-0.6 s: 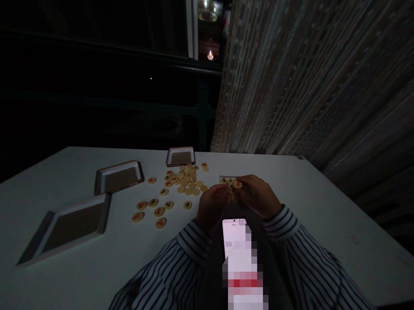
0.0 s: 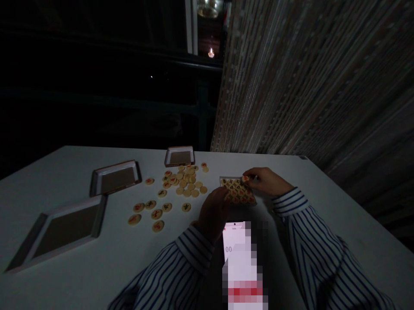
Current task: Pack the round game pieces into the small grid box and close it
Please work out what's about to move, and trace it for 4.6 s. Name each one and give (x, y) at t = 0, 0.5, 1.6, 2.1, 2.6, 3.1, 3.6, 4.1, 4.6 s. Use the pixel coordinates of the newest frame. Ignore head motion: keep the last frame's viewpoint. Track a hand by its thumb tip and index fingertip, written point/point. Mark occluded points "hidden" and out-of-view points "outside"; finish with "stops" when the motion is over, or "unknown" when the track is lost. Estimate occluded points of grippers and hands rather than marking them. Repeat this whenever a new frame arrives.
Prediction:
right hand: (248, 182)/(242, 178) (247, 185)/(244, 182) (248, 184)/(242, 182) (249, 186)/(242, 184) stops

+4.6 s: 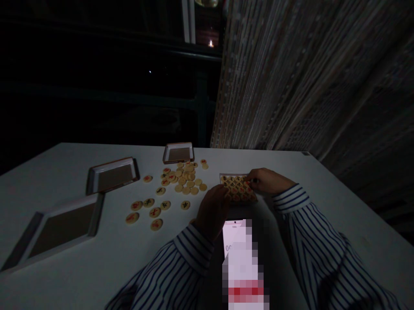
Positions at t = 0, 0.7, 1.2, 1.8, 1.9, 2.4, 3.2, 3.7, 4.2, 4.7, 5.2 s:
left hand: (227, 196)/(230, 190) (228, 196)/(231, 191) (228, 196)/(230, 192) (227, 196)/(230, 191) (227, 196)/(230, 192) (226, 197)/(229, 198) (226, 202)/(226, 205) (226, 203)/(226, 203) (226, 200)/(226, 201) (196, 206)/(198, 205) (132, 195)/(135, 190)
right hand: (252, 184)/(245, 183) (252, 185)/(244, 182) (255, 188)/(245, 188) (254, 184)/(247, 184) (254, 180)/(248, 180) (255, 188)/(248, 183) (249, 207)/(243, 204) (248, 208)/(242, 205) (249, 208)/(243, 204) (248, 211)/(242, 208) (235, 205)/(229, 202)

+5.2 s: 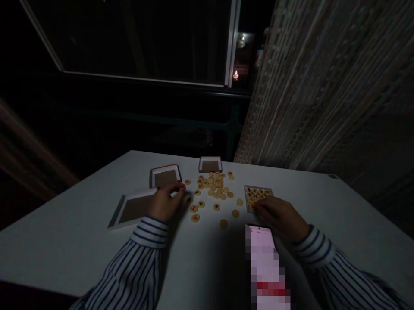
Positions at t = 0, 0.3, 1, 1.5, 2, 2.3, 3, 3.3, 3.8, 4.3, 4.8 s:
round wooden piece with red character: (181, 200) (181, 200) (181, 200) (181, 202) (180, 197) (180, 192) (189, 196) (201, 198) (229, 195) (244, 188) (254, 182)
left hand: (185, 189)/(185, 187) (176, 191)/(176, 188) (176, 200)/(181, 197) (176, 200)/(179, 199) (175, 196)/(178, 192) (176, 192)/(177, 190) (184, 194)/(189, 192) (200, 197)/(201, 193) (230, 195)/(228, 190) (245, 187)/(245, 184) (246, 192)/(246, 191)
right hand: (261, 209)/(255, 207) (235, 210)/(231, 211) (199, 203)/(200, 204) (181, 205)/(182, 203) (178, 200)/(183, 198) (178, 196)/(181, 191) (189, 203)/(192, 197) (201, 205)/(203, 198) (230, 202)/(230, 196) (247, 195)/(244, 187) (255, 187)/(251, 179)

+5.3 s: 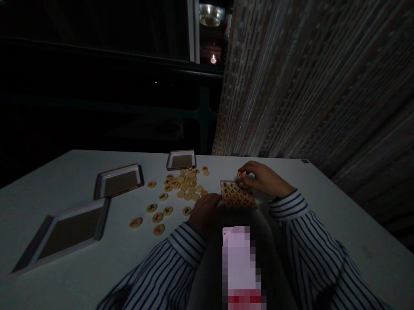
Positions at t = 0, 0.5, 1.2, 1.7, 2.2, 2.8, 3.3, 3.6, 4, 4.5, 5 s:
round wooden piece with red character: (241, 175) (241, 183) (240, 188) (240, 189) (240, 188) (240, 189) (240, 189) (241, 189) (241, 189) hidden hidden
left hand: (222, 206)/(223, 199) (223, 208)/(224, 202) (223, 207)/(226, 204) (223, 206)/(226, 204) (223, 206)/(225, 204) (223, 206)/(225, 203) (222, 206)/(224, 202) (219, 204)/(221, 199) (202, 191)/(203, 186) (186, 187)/(186, 184) (183, 205)/(186, 203)
right hand: (242, 179)/(237, 173) (242, 184)/(238, 181) (240, 189)/(238, 187) (241, 190)/(238, 189) (241, 188)/(238, 188) (243, 189)/(238, 190) (244, 188)/(238, 189) (246, 180)/(240, 180) (244, 177)/(238, 175) (235, 182)/(231, 182) (209, 217)/(209, 213)

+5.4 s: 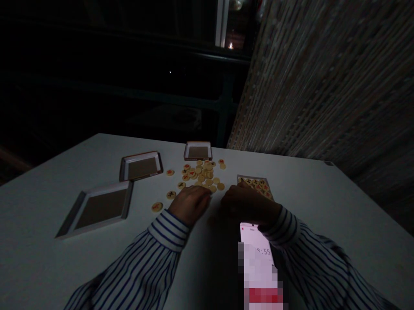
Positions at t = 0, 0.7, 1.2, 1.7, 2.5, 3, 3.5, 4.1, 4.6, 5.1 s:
round wooden piece with red character and blank back: hidden (220, 193) (219, 192) (217, 190) (220, 196) (220, 201) stops
left hand: (208, 197)/(212, 195) (215, 202)/(216, 192) (218, 199)/(218, 190) (217, 195)/(217, 187) (166, 169)/(165, 165) (182, 176)/(181, 173) (197, 185)/(199, 181) (194, 176)/(194, 178) (187, 185)/(189, 182) (189, 190)/(191, 188)
right hand: (226, 211)/(229, 210) (225, 197)/(221, 191) (223, 192)/(220, 190) (224, 190)/(217, 187) (223, 199)/(221, 194) (221, 201)/(224, 201) (218, 181)/(217, 176) (214, 176)/(213, 173) stops

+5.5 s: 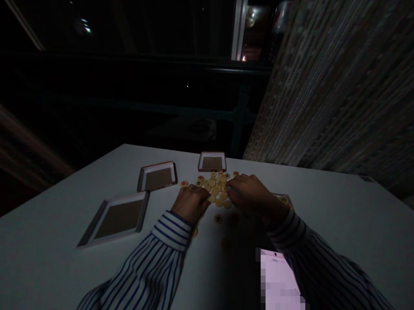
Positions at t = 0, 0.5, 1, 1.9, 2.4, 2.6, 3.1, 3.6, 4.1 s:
round wooden piece with dark character: hidden (211, 198) (204, 188) (205, 188) (200, 187) (198, 190) (203, 191) (206, 206) (206, 208)
left hand: (209, 202)/(212, 197) (213, 202)/(215, 200) (205, 192)/(208, 182) (205, 187)/(205, 183) (198, 188)/(200, 182) (196, 189)/(197, 184) (194, 185)/(194, 183) (188, 184)/(189, 181) (195, 186)/(197, 184)
right hand: (229, 192)/(226, 187) (228, 194)/(227, 190) (228, 193)/(226, 189) (226, 192)/(223, 188) (205, 196)/(205, 187) (199, 196)/(200, 189) (203, 197)/(203, 191) (207, 209)/(210, 206) (221, 205)/(217, 201)

